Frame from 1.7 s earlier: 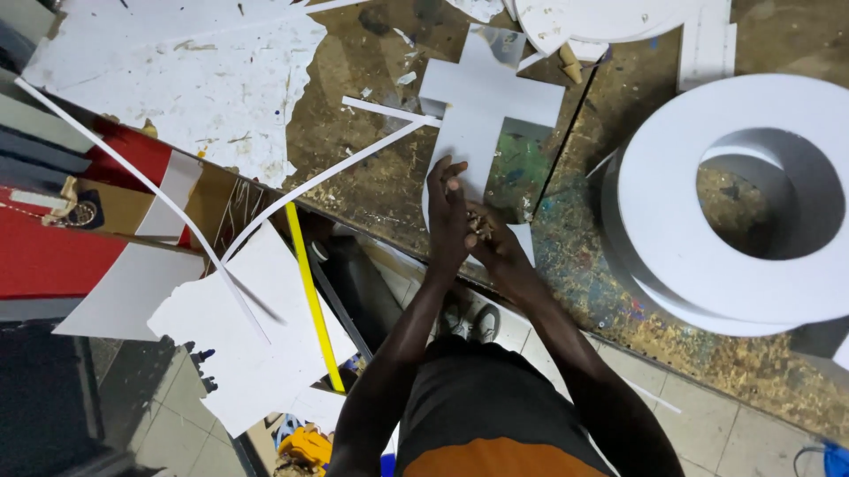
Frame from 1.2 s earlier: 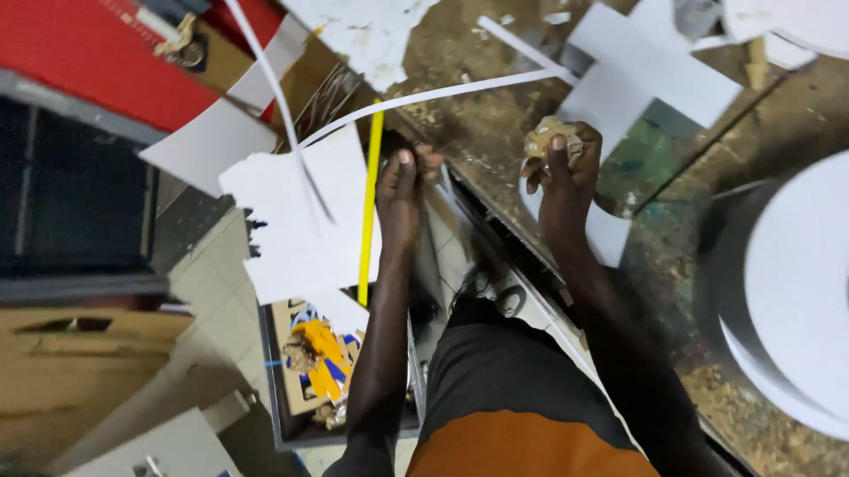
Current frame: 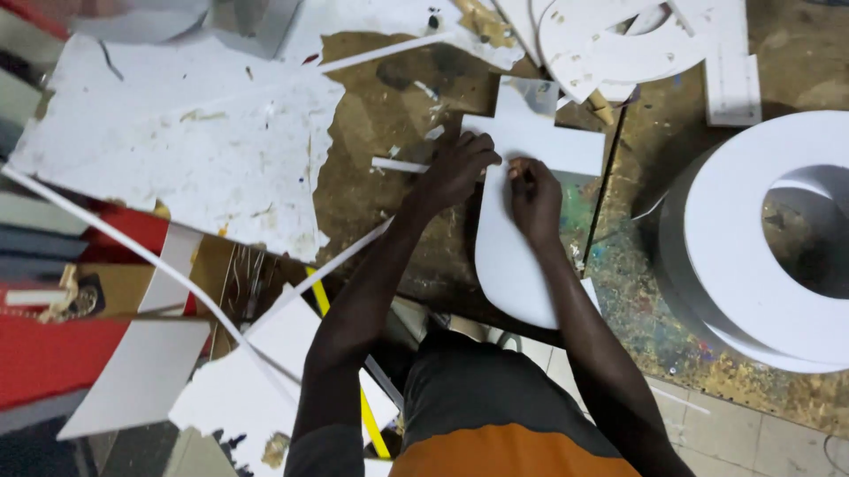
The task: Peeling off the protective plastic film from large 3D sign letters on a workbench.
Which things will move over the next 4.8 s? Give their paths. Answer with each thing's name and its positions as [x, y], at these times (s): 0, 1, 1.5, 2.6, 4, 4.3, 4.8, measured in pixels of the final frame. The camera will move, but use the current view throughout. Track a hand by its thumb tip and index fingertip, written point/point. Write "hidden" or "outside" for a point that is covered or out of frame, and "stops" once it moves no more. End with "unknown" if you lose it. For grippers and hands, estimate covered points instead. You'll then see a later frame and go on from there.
white 3D letter t: [511, 205] [511, 199] [512, 199] [517, 188] [514, 198] [513, 199] [509, 191]
left hand: [495, 155]/[497, 161] [489, 166]/[490, 164] [477, 163]/[488, 163] [479, 143]/[477, 146] [475, 154]/[488, 158] [484, 153]/[486, 155] [458, 104]/[462, 113]
right hand: [515, 168]/[512, 165] [515, 166]/[513, 163] [512, 167]/[511, 163] [478, 168]/[489, 164] [503, 149]/[505, 152] [509, 151]/[509, 155] [507, 143]/[505, 146]

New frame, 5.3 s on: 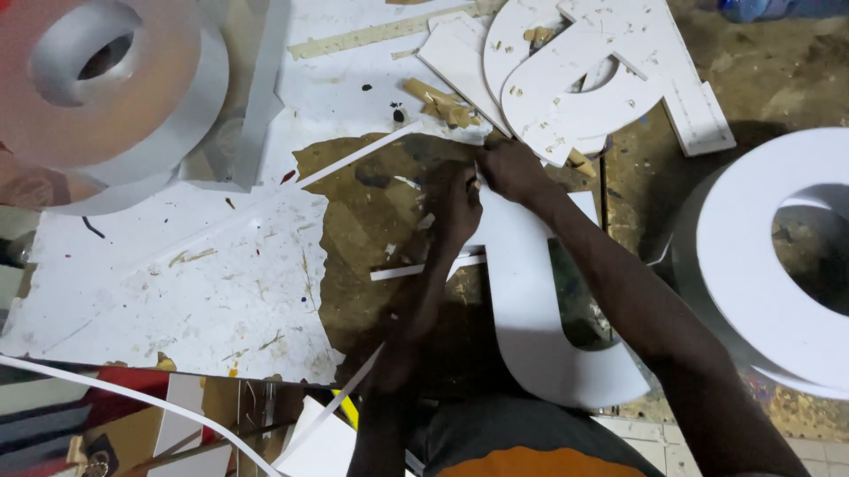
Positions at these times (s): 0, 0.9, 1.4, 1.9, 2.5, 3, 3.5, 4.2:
left hand: [477, 185]/[476, 179] [478, 181]/[476, 181] [479, 180]/[478, 181] [479, 181]/[477, 182] [480, 182]/[477, 166] [530, 178]/[531, 187] [538, 182]/[532, 191] [536, 180]/[527, 188]
right hand: [486, 167]/[481, 164] [485, 166]/[491, 160] [484, 164]/[488, 164] [486, 163]/[491, 163] [518, 157]/[509, 151] [574, 176]/[566, 173] [579, 175]/[574, 180] [578, 176]/[569, 171]

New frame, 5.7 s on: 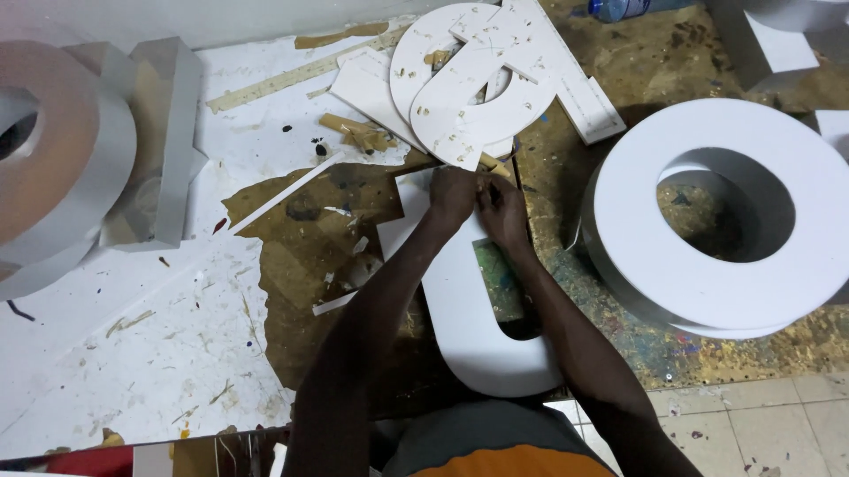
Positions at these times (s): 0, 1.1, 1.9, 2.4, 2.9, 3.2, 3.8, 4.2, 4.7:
piece of translucent protective film: hidden hidden [413, 165] [397, 180] [362, 267] stops
left hand: [471, 188]/[468, 192] [447, 181]/[445, 186] [413, 169]/[412, 175] [388, 189]/[383, 191] [414, 201]/[417, 195] [456, 190]/[453, 190] [449, 190]/[448, 187] [443, 191]/[447, 187] [448, 196]/[454, 195]

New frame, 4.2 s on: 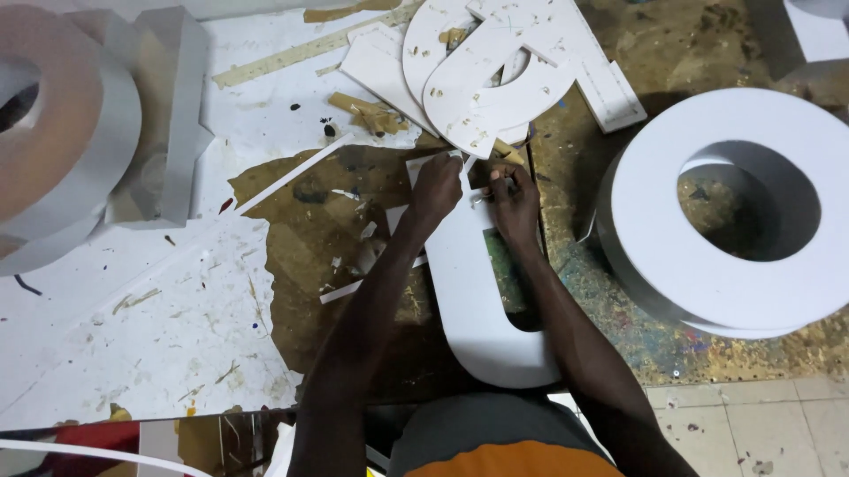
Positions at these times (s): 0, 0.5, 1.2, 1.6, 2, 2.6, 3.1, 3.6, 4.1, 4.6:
small metal blade: [480, 197] [480, 197] [479, 196] [476, 192] [477, 197] [473, 195] [458, 187] [442, 182] stops
left hand: [453, 177]/[457, 173] [458, 182]/[464, 181] [449, 166]/[447, 175] [452, 174]/[447, 177] [439, 164]/[438, 174] [354, 150]/[352, 156] [433, 184]/[438, 170] [403, 163]/[414, 164] [399, 164]/[416, 155] [427, 172]/[430, 170]
right hand: [497, 168]/[493, 168] [495, 167]/[490, 167] [492, 170]/[489, 169] [491, 167]/[486, 167] [490, 167]/[487, 163] [490, 167]/[486, 165] [433, 186]/[430, 175] [438, 175]/[437, 173] [439, 175]/[436, 170] [447, 166]/[437, 164]

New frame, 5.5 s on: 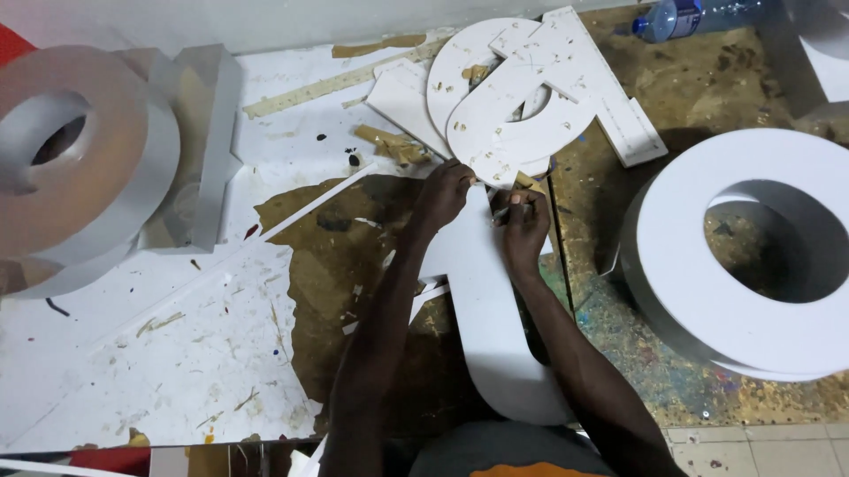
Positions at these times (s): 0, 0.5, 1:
right hand: [520, 194]/[513, 195] [505, 191]/[500, 196] [503, 192]/[496, 199]

